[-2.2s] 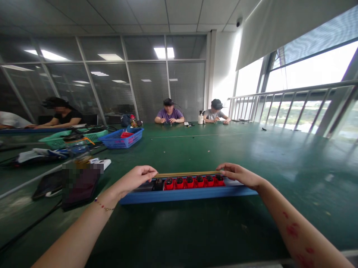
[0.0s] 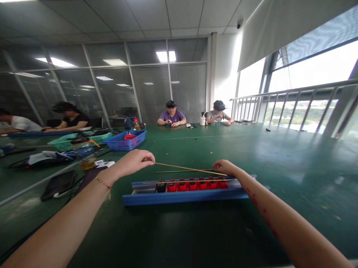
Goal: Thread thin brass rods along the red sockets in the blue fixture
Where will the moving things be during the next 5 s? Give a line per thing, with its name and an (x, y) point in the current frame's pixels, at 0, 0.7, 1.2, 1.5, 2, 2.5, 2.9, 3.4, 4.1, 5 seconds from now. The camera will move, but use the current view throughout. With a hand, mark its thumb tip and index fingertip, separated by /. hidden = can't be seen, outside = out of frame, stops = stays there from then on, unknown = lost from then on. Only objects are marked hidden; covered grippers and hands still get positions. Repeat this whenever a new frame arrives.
thin brass rod: (185, 171) (186, 171) (185, 171) (183, 172) (185, 171) (186, 171) (189, 171) (192, 171) (188, 172) (189, 174)
thin brass rod: (190, 169) (186, 172) (185, 172) (183, 173) (185, 172) (186, 171) (189, 172) (192, 172) (188, 172) (189, 175)
thin brass rod: (187, 181) (187, 181) (187, 181) (187, 181) (194, 177) (187, 172) (189, 173) (192, 173) (188, 173) (189, 176)
left hand: (155, 164)/(154, 164) (164, 173)/(164, 174) (164, 172)/(164, 172) (167, 166)/(166, 167) (159, 176)/(158, 179) (164, 174)/(163, 175) (165, 174)/(166, 172) (164, 174)/(166, 174) (159, 174)/(166, 174) (162, 179)/(165, 176)
right hand: (218, 170)/(213, 169) (214, 170)/(210, 167) (215, 169)/(210, 170) (215, 168)/(211, 170) (216, 168)/(211, 170) (211, 166)/(210, 164) (215, 169)/(211, 166) (222, 169)/(220, 168) (214, 170)/(210, 169) (226, 175)/(221, 172)

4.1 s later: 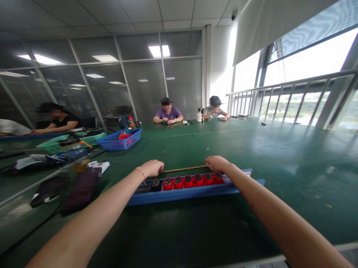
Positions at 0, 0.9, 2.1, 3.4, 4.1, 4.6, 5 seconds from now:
thin brass rod: (185, 170) (184, 173) (185, 176) (189, 177) (184, 178) (182, 178) (185, 176)
thin brass rod: (185, 170) (185, 173) (188, 177) (192, 178) (189, 178) (187, 178) (186, 178)
left hand: (155, 173)/(162, 172) (157, 178)/(160, 174) (158, 176)/(158, 180) (157, 176)/(159, 179) (152, 176)/(150, 179) (147, 180)/(145, 186) (146, 179)/(145, 181)
right hand: (210, 166)/(206, 165) (221, 171)/(216, 168) (218, 171)/(215, 172) (221, 164)/(219, 164) (221, 160)/(219, 158) (208, 167)/(208, 168) (211, 167)/(211, 166)

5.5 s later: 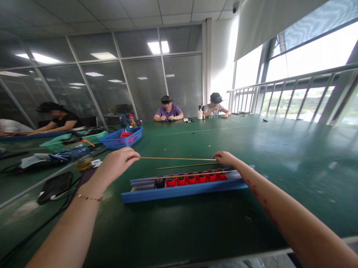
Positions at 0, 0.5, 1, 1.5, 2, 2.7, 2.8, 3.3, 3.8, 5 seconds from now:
thin brass rod: (187, 166) (186, 166) (185, 166) (187, 166) (187, 166) (188, 167) (186, 164) (186, 167) (188, 173) (203, 156)
thin brass rod: (178, 159) (187, 166) (187, 168) (187, 168) (187, 168) (188, 167) (186, 164) (185, 168) (186, 175) (192, 173)
thin brass rod: (189, 175) (189, 175) (186, 175) (188, 160) (189, 170) (188, 168) (187, 165) (187, 168) (189, 175) (196, 174)
left hand: (139, 159)/(141, 159) (161, 170)/(162, 171) (156, 174)/(157, 175) (153, 160)/(153, 161) (161, 173)/(162, 174) (159, 170)/(163, 170) (159, 167)/(162, 167) (156, 166)/(159, 163) (161, 175)/(160, 177) (160, 174)/(161, 173)
right hand: (216, 158)/(213, 160) (214, 165)/(211, 164) (215, 164)/(212, 164) (216, 160)/(212, 159) (213, 157)/(212, 159) (215, 167)/(210, 166) (214, 164)/(210, 164) (218, 170)/(214, 165) (218, 169)/(218, 169) (234, 149)/(235, 156)

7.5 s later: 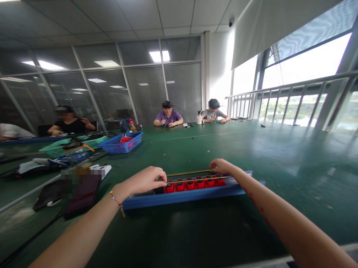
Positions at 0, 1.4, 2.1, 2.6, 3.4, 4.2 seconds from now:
thin brass rod: (188, 173) (184, 174) (186, 167) (185, 176) (186, 179) (178, 169)
thin brass rod: (188, 173) (184, 174) (186, 167) (184, 177) (185, 180) (182, 180)
thin brass rod: (195, 179) (184, 175) (186, 169) (185, 177) (186, 181) (183, 182)
left hand: (168, 185)/(167, 187) (153, 178)/(159, 178) (157, 172)/(160, 168) (156, 176)/(156, 178) (156, 178)/(155, 182) (133, 160)/(135, 161)
right hand: (213, 171)/(210, 170) (213, 173)/(208, 171) (218, 168)/(215, 166) (215, 171)/(217, 174) (216, 173)/(216, 176) (221, 176)/(221, 176)

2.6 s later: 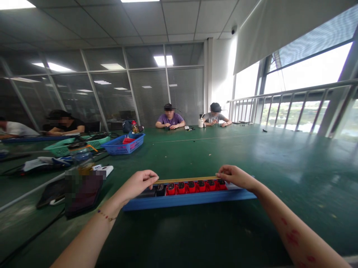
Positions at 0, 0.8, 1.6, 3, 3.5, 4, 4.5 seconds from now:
thin brass rod: (186, 179) (188, 182) (180, 172) (188, 177) (184, 176) stops
left hand: (158, 177)/(158, 180) (159, 180)/(157, 184) (137, 161)/(138, 162) (157, 179)/(159, 179) (158, 171)/(160, 172) (157, 187)/(155, 189) (154, 175)/(153, 177)
right hand: (217, 175)/(219, 178) (218, 177)/(217, 180) (222, 180)/(223, 180) (223, 172)/(226, 174) (214, 175)/(215, 174) (216, 174)/(213, 174) (218, 166)/(213, 166)

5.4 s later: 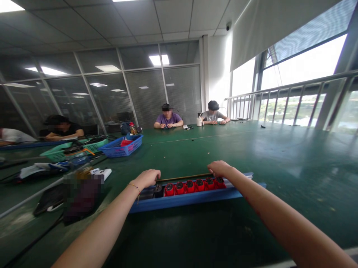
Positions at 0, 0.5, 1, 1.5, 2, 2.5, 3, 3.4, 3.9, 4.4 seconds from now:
thin brass rod: (185, 177) (186, 165) (188, 180) (189, 181) (189, 180) (191, 174) (187, 176) (186, 175) (184, 176) (187, 175)
thin brass rod: (185, 178) (186, 165) (188, 181) (189, 182) (189, 181) (194, 181) (193, 181) (191, 181) (188, 179) (185, 172)
thin brass rod: (185, 179) (186, 166) (188, 181) (189, 183) (189, 183) (194, 183) (193, 182) (191, 183) stops
left hand: (153, 182)/(160, 180) (155, 173)/(158, 173) (157, 181)/(158, 183) (158, 184)/(159, 185) (159, 185)/(160, 185) (159, 184)/(160, 183) (158, 185)/(157, 188) (155, 183)/(152, 190) (154, 181)/(153, 183) (151, 173)/(150, 175)
right hand: (216, 174)/(212, 173) (218, 162)/(217, 161) (223, 176)/(219, 177) (220, 176)/(221, 177) (220, 175)/(222, 176) (226, 163)/(225, 170) (216, 170)/(218, 172) (215, 174)/(216, 173) (215, 174)/(216, 173) (222, 164)/(217, 161)

